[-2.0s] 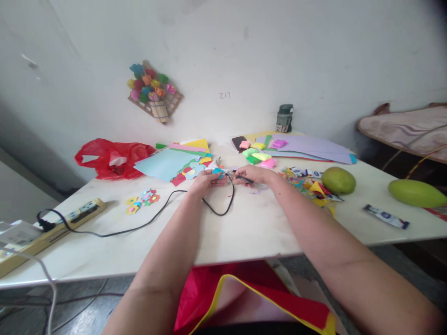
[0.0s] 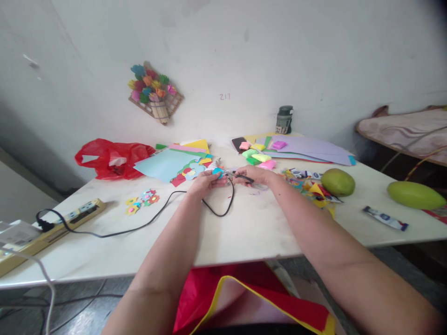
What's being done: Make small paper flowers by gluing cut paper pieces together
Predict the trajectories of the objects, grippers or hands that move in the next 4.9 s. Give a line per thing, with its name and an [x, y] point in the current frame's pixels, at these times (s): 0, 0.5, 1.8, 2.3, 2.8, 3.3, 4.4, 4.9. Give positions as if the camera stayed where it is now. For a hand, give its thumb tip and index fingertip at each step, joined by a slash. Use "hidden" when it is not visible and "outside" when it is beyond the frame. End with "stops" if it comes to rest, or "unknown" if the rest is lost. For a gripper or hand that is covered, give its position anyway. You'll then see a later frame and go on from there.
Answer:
left hand: [222, 174]/[222, 174] [223, 173]/[219, 175] [223, 176]/[217, 180] [222, 177]/[216, 181] [222, 177]/[216, 181] [222, 177]/[216, 181] [213, 172]/[221, 174] [217, 174]/[221, 175]

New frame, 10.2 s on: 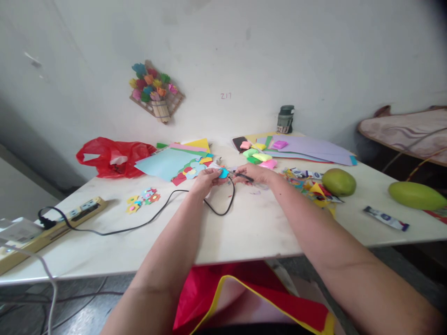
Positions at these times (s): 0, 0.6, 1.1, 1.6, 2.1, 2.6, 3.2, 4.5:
black-handled scissors: [238, 174] [237, 173] [239, 163] [236, 164] [233, 164] [237, 171] [238, 174] [238, 175]
left hand: [223, 172]/[221, 174] [225, 173]/[224, 174] [228, 177]/[225, 174] [231, 180]/[229, 172] [227, 174]/[222, 173] [224, 171]/[220, 171] [222, 170]/[221, 172] [225, 172]/[225, 174]
right hand: [233, 180]/[236, 182] [233, 180]/[237, 181] [233, 174]/[236, 170] [232, 176]/[231, 168] [231, 177]/[229, 169] [232, 178]/[236, 178] [234, 182]/[237, 182] [233, 182]/[238, 184]

